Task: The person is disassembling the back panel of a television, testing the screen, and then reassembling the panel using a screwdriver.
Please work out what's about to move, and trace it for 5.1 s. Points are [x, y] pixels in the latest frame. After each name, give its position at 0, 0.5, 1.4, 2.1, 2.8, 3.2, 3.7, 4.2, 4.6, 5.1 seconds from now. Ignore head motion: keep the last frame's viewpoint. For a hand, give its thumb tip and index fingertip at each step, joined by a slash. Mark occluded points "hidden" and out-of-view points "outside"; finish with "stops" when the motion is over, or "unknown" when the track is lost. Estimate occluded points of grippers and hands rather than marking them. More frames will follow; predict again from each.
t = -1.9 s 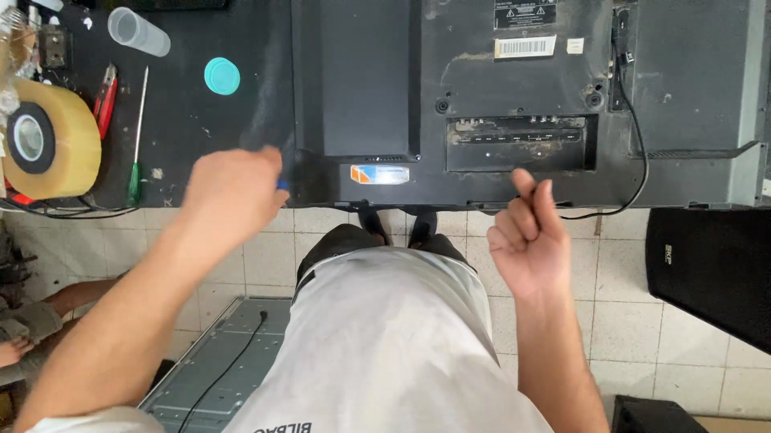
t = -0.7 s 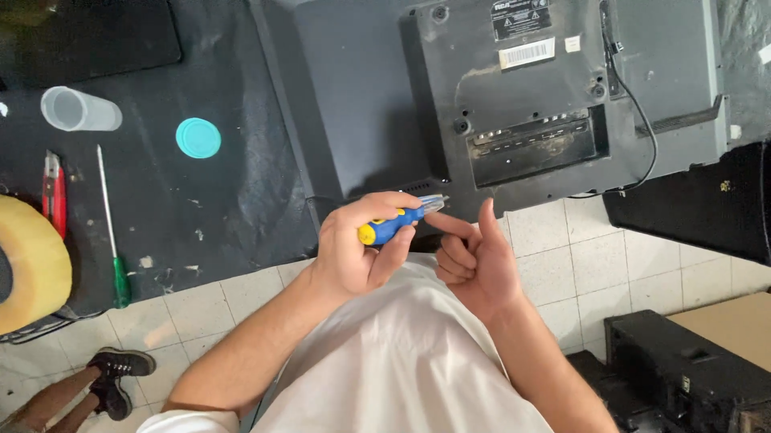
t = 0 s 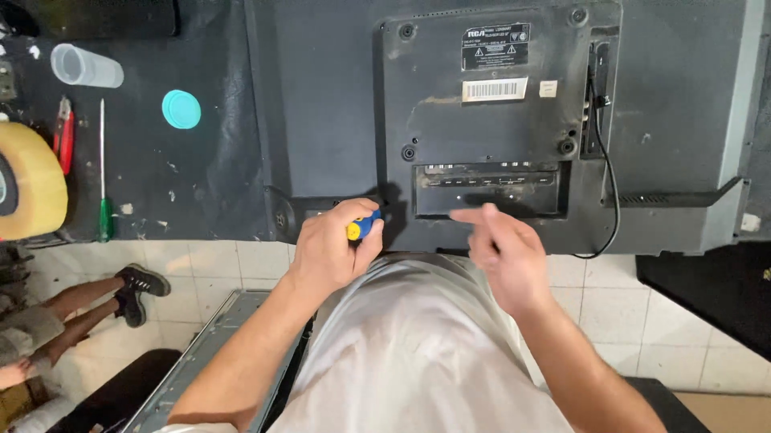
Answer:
blue and yellow screwdriver: [365, 225] [372, 212] [377, 216] [381, 213] [380, 210] [352, 224] [414, 195] [423, 196] [429, 225] [379, 192]
left hand: [383, 224]/[371, 211] [360, 234]/[354, 215] [397, 241]/[360, 201] [368, 232]/[357, 237] [358, 235]/[354, 232] [331, 239]/[332, 204] [388, 206]/[384, 174] [407, 214]/[390, 183] [444, 245]/[427, 215] [345, 192]/[354, 182]
right hand: [489, 210]/[456, 211] [385, 210]/[381, 205] [390, 211]/[389, 213] [390, 211]/[394, 213] [389, 211]/[385, 208] [490, 163]/[457, 138] [498, 142]/[480, 188] [481, 158]/[449, 150] [475, 164]/[442, 147] [472, 187]/[436, 176]

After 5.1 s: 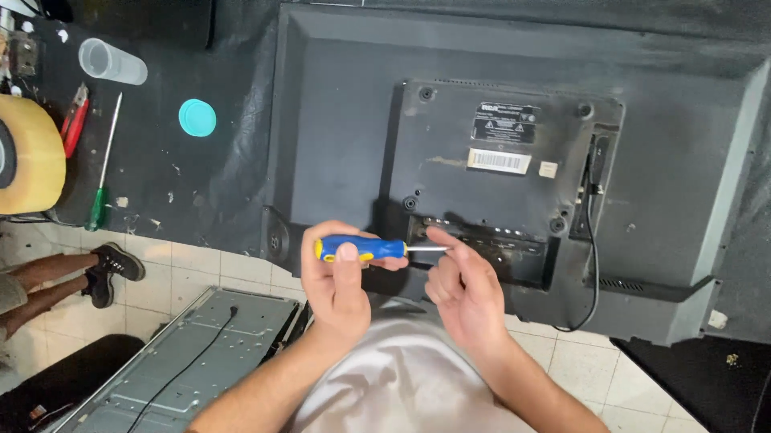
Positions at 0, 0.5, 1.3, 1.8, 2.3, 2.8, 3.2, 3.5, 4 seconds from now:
blue and yellow screwdriver: [377, 249] [392, 216] [406, 205] [415, 202] [415, 194] [419, 196] [417, 198] [424, 200] [419, 193]
left hand: [345, 247]/[355, 234] [399, 219]/[391, 204] [418, 205]/[408, 194] [424, 213]/[402, 206] [435, 221]/[412, 194] [393, 219]/[406, 194] [419, 231]/[409, 186] [424, 231]/[418, 201] [423, 217]/[396, 210]
right hand: [464, 250]/[432, 232] [469, 254]/[440, 268] [445, 243]/[440, 227] [421, 199]/[416, 196] [417, 199]/[424, 206] [424, 201]/[412, 186] [423, 199]/[413, 200] [422, 196]/[421, 204] [422, 197]/[414, 195]

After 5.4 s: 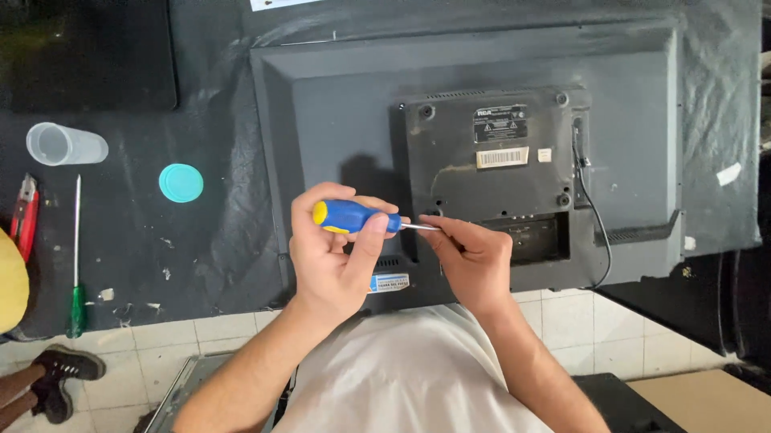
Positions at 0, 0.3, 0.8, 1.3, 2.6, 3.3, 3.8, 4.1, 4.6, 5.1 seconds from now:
blue and yellow screwdriver: [371, 220] [390, 201] [436, 185] [390, 120] [412, 95] [405, 91] [406, 88] [409, 95] [407, 89] [405, 89]
left hand: [383, 224]/[349, 191] [408, 206]/[372, 180] [457, 193]/[430, 181] [405, 119]/[393, 104] [431, 88]/[409, 98] [435, 88]/[404, 68] [431, 75]/[397, 88] [431, 74]/[403, 94] [438, 85]/[419, 84] [422, 82]/[404, 89]
right hand: [428, 230]/[427, 220] [438, 209]/[434, 196] [460, 191]/[454, 162] [488, 154]/[484, 138] [403, 106]/[413, 118] [405, 107]/[411, 111] [403, 106]/[400, 100] stops

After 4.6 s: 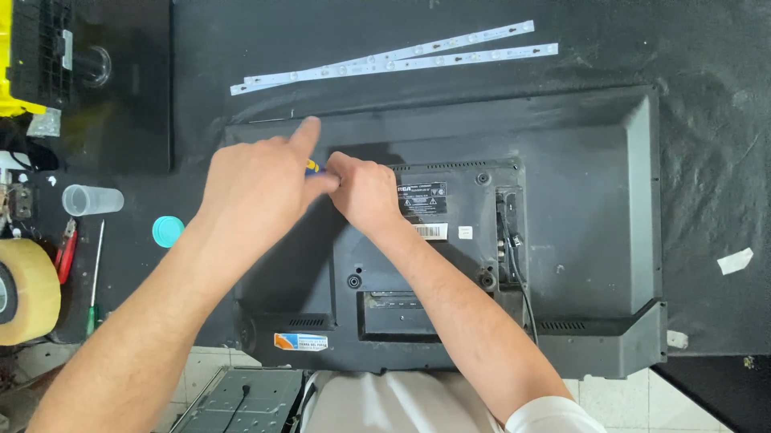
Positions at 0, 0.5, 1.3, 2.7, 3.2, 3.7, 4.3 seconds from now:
blue and yellow screwdriver: [314, 170] [314, 169] [279, 326] [523, 271] [527, 266] [533, 229] [517, 178]
left hand: [317, 174]/[304, 172] [306, 171]/[295, 175] [234, 278]/[274, 286] [539, 275]/[504, 257] [550, 264]/[523, 252] [559, 232]/[538, 213] [535, 175]/[518, 155]
right hand: [328, 179]/[333, 175] [325, 179]/[330, 174] [510, 339]/[505, 314] [543, 246]/[556, 244] [542, 244]/[551, 240] [543, 219]/[557, 218] [551, 194]/[568, 161]

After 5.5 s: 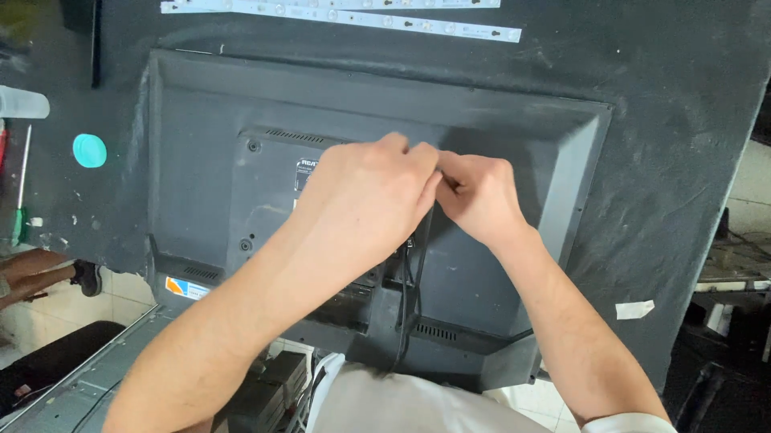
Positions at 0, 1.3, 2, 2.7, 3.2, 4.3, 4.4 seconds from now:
left hand: [417, 176]/[402, 187] [432, 184]/[423, 185] [389, 180]/[407, 192] [404, 178]/[421, 193] [408, 177]/[416, 178] [404, 175]/[415, 187] [399, 178]/[412, 191]
right hand: [450, 175]/[443, 186] [451, 162]/[461, 188] [445, 170]/[447, 184] [451, 168]/[464, 184] stops

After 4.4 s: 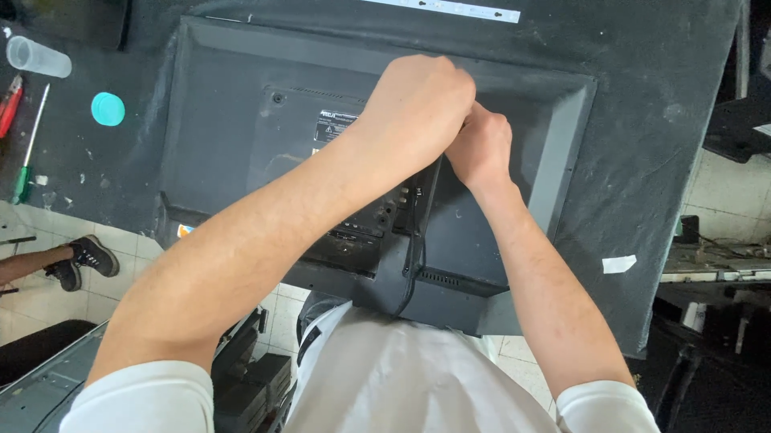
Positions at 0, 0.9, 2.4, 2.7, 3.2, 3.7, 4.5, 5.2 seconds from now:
blue and yellow screwdriver: hidden [221, 190] [188, 251] [189, 240] [277, 228] [294, 231] [300, 222] [310, 218]
left hand: [420, 118]/[433, 126] [178, 162]/[202, 165] [200, 260]/[184, 239] [214, 251]/[185, 229] [300, 230]/[286, 217] [292, 232]/[300, 218] [284, 240]/[280, 208] [262, 237]/[277, 218]
right hand: [463, 133]/[472, 137] [464, 225]/[451, 217] [288, 270]/[291, 256] [298, 273]/[318, 223] [343, 253]/[357, 232] [326, 225]/[317, 224] [318, 222]/[310, 219] [319, 220]/[307, 213]

